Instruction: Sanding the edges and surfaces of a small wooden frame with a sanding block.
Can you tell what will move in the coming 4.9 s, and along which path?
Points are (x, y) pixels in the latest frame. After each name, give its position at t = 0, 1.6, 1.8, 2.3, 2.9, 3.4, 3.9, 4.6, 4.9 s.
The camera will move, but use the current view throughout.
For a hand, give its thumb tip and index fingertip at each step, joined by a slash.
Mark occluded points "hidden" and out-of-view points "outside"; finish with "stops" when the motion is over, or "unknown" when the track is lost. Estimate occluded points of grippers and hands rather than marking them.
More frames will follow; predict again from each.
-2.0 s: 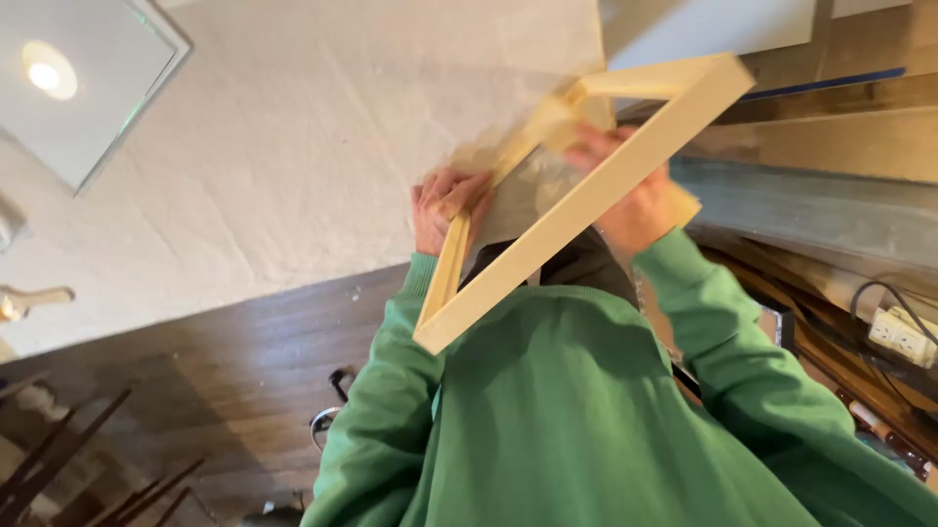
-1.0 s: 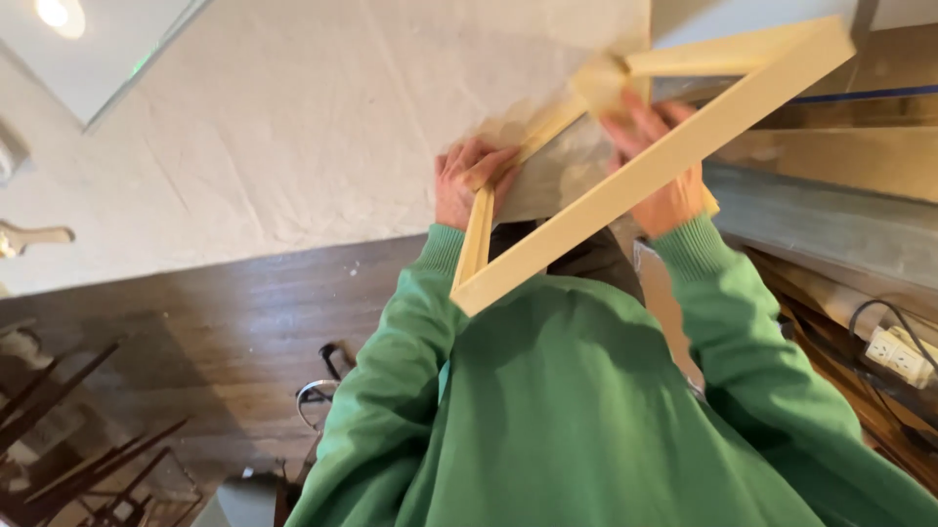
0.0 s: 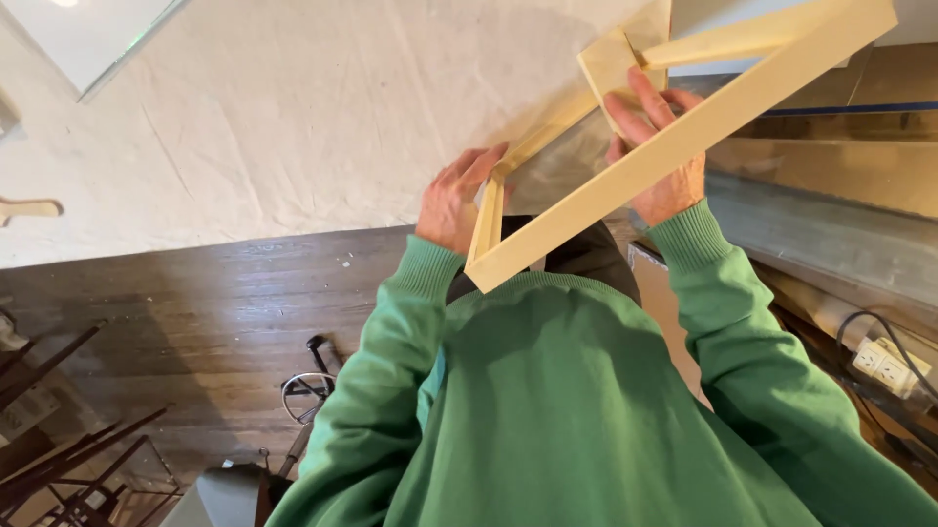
light wooden frame: (671, 146) (678, 134) (679, 141) (562, 102) (464, 21) (459, 19) (460, 12) (457, 19) (452, 28)
wooden sanding block: (638, 110) (600, 119) (607, 169) (658, 123) (653, 114) (675, 111) (665, 100) (661, 135) (609, 165)
left hand: (506, 190)/(505, 147) (500, 189)/(483, 129) (506, 185)/(479, 128) (509, 188)/(501, 168) (487, 166)/(471, 154) (490, 164)/(475, 159) (488, 164)/(472, 154) stops
right hand: (623, 141)/(608, 99) (598, 153)/(612, 129) (587, 200)/(580, 163) (637, 135)/(625, 120) (631, 133)/(610, 106) (644, 129)/(628, 104) (640, 112)/(621, 89) (627, 147)/(607, 123) (599, 170)/(577, 150)

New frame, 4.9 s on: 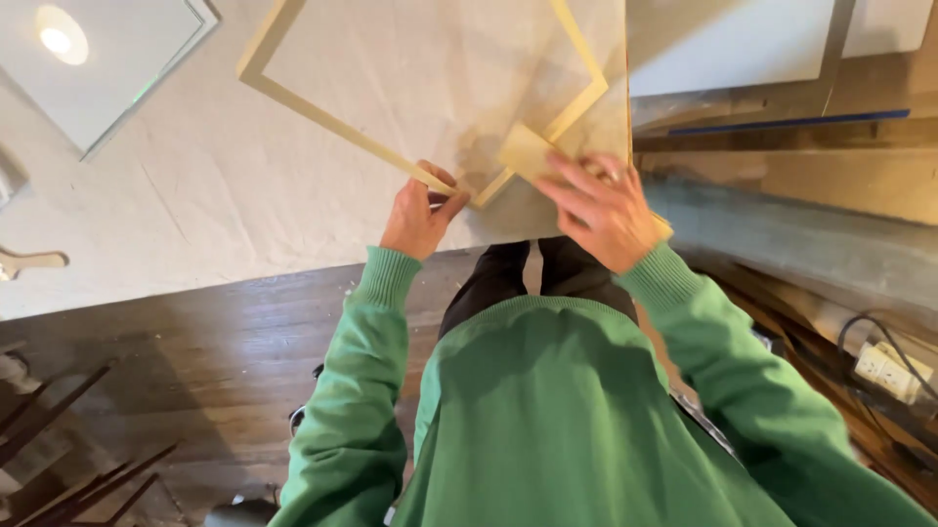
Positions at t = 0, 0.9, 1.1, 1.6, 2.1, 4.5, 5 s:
light wooden frame: (425, 66) (495, 108) (494, 110) (503, 108) (501, 109) (576, 108) (503, 144)
wooden sanding block: (579, 187) (547, 168) (545, 198) (520, 214) (517, 200) (527, 186) (502, 191)
left hand: (465, 193)/(450, 180) (475, 190)/(457, 175) (469, 189)/(454, 156) (476, 186)/(450, 136) (475, 188)/(449, 139) (500, 226)/(488, 192) (430, 228)/(416, 194)
right hand: (571, 193)/(547, 175) (550, 209)/(528, 180) (540, 230)/(515, 208) (520, 244)/(498, 218) (527, 234)/(500, 206) (503, 206)/(496, 200) (491, 211)/(472, 194)

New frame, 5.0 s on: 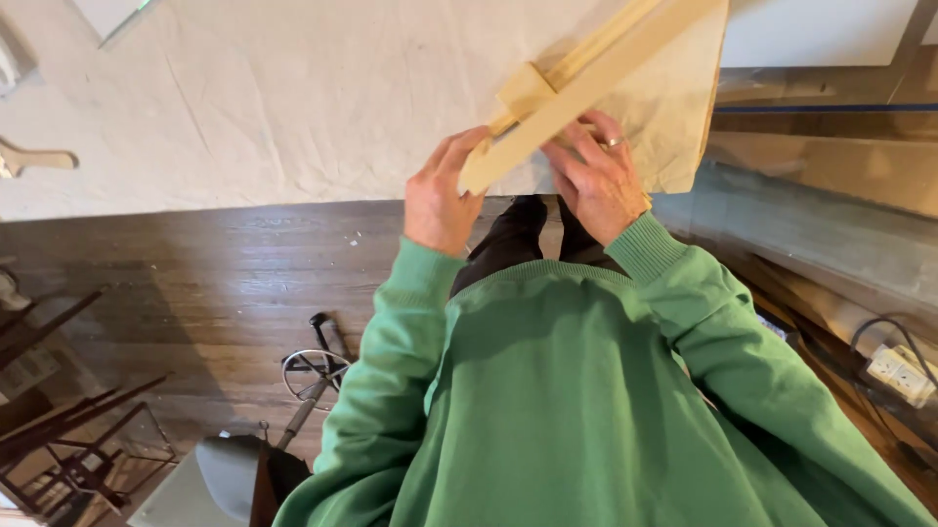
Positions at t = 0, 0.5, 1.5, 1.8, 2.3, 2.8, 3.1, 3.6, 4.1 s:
light wooden frame: (589, 82) (584, 73) (599, 70) (599, 69) (611, 62) (610, 59) (607, 62) (619, 55) (613, 58)
wooden sanding block: (569, 141) (584, 127) (547, 126) (544, 124) (583, 125) (539, 158) (534, 157) (593, 114) (542, 158)
right hand: (551, 162)/(536, 140) (561, 160)/(540, 135) (540, 166)/(524, 147) (539, 165)/(523, 149) (559, 167)/(541, 143) (536, 183)/(529, 173) (534, 178)/(528, 166) (569, 152)/(560, 127) (535, 186)/(530, 170)

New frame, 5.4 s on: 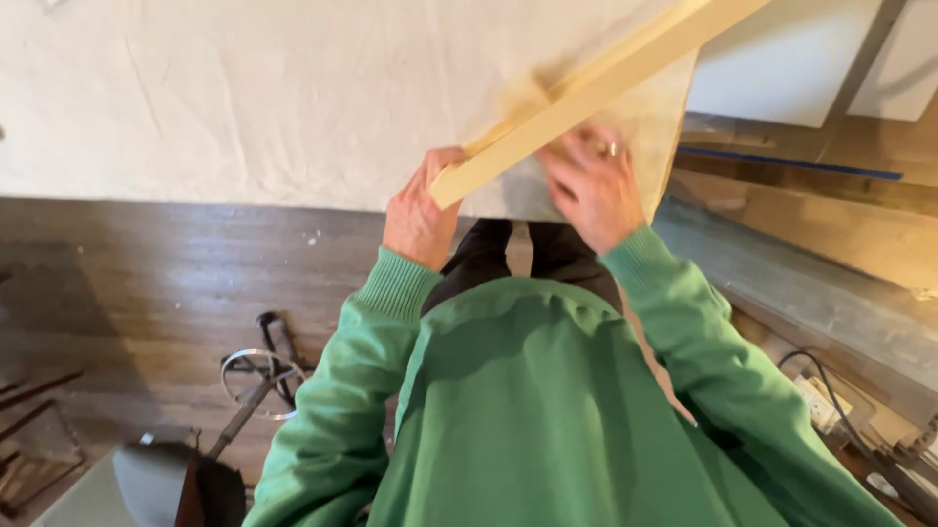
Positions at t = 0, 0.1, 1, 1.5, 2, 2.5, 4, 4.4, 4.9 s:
light wooden frame: (589, 94) (596, 87) (605, 85) (617, 82) (602, 86) (598, 83) (602, 84) (601, 81) (595, 80)
wooden sanding block: (564, 146) (616, 122) (566, 141) (638, 111) (635, 79) (662, 95) (681, 84) (722, 88) (681, 98)
right hand: (567, 169)/(553, 138) (596, 160)/(583, 139) (552, 164)/(551, 150) (613, 151)/(590, 127) (615, 111)/(600, 84) (639, 122)/(618, 100) (657, 95)/(647, 63) (677, 109)/(659, 75) (648, 111)/(639, 79)

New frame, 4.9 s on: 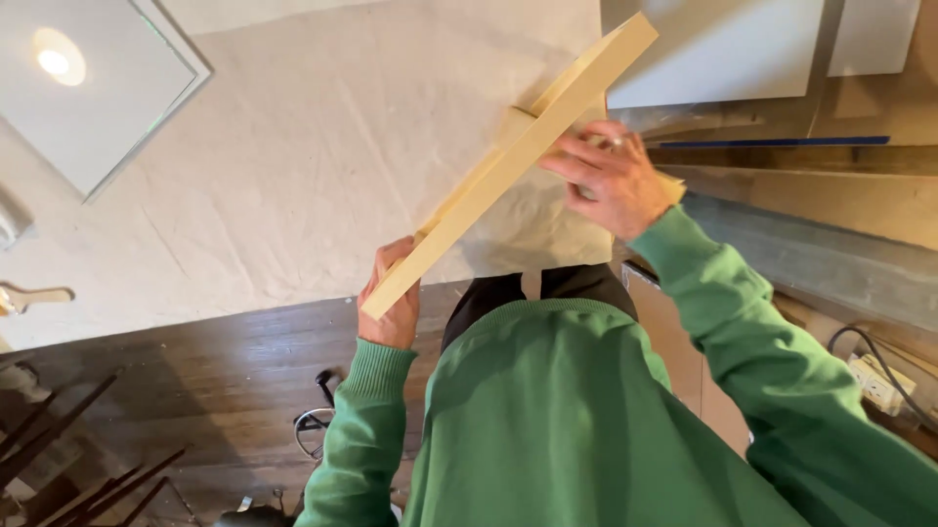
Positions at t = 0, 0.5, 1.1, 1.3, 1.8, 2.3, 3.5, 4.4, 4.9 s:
light wooden frame: (509, 161) (509, 163) (501, 163) (484, 138) (444, 118) (428, 112) (438, 136) (447, 145) (442, 150)
wooden sanding block: (589, 158) (585, 144) (580, 155) (615, 127) (623, 128) (598, 153) (496, 228) (453, 249) (447, 243)
left hand: (422, 261)/(415, 252) (422, 262)/(417, 254) (416, 264)/(408, 247) (413, 256)/(403, 238) (391, 239)/(388, 230) (385, 230)/(380, 221) (396, 218)/(382, 203) (400, 214)/(383, 203) (401, 220)/(374, 196)
right hand: (566, 173)/(544, 153) (565, 173)/(553, 141) (575, 167)/(553, 144) (590, 149)/(571, 131) (597, 151)/(572, 127) (574, 171)/(551, 158) (499, 243)/(473, 226) (464, 273)/(444, 254) (463, 273)/(440, 250)

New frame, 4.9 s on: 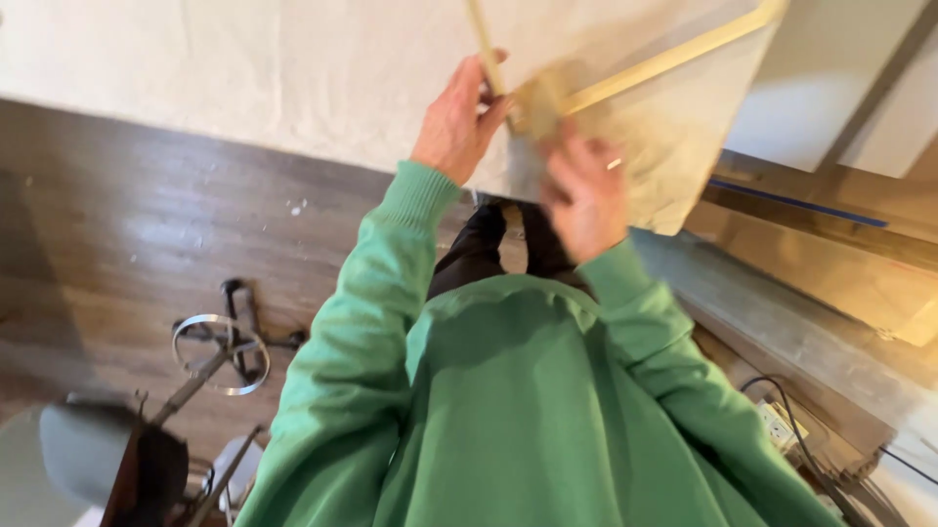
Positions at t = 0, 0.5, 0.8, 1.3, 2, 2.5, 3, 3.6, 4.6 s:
light wooden frame: (608, 32) (616, 35) outside (856, 75) (741, 79) (754, 73) (770, 76) (782, 69) (751, 46)
wooden sanding block: (560, 141) (684, 134) (773, 185) (651, 142) (651, 123) (655, 135) (606, 156) (617, 159) (646, 114)
left hand: (510, 99)/(502, 54) (515, 116)/(509, 59) (543, 107)/(533, 45) (706, 144)/(769, 56) (607, 144)/(617, 121) (608, 143)/(626, 120) (612, 144)/(625, 125) (619, 146)/(627, 126) (610, 108)/(620, 73)
right hand: (556, 182)/(553, 145) (653, 170)/(658, 135) (745, 193)/(779, 161) (621, 175)/(624, 153) (620, 154)/(620, 142) (622, 160)/(621, 149) (605, 178)/(607, 170) (604, 176)/(605, 176) (629, 141)/(617, 105)

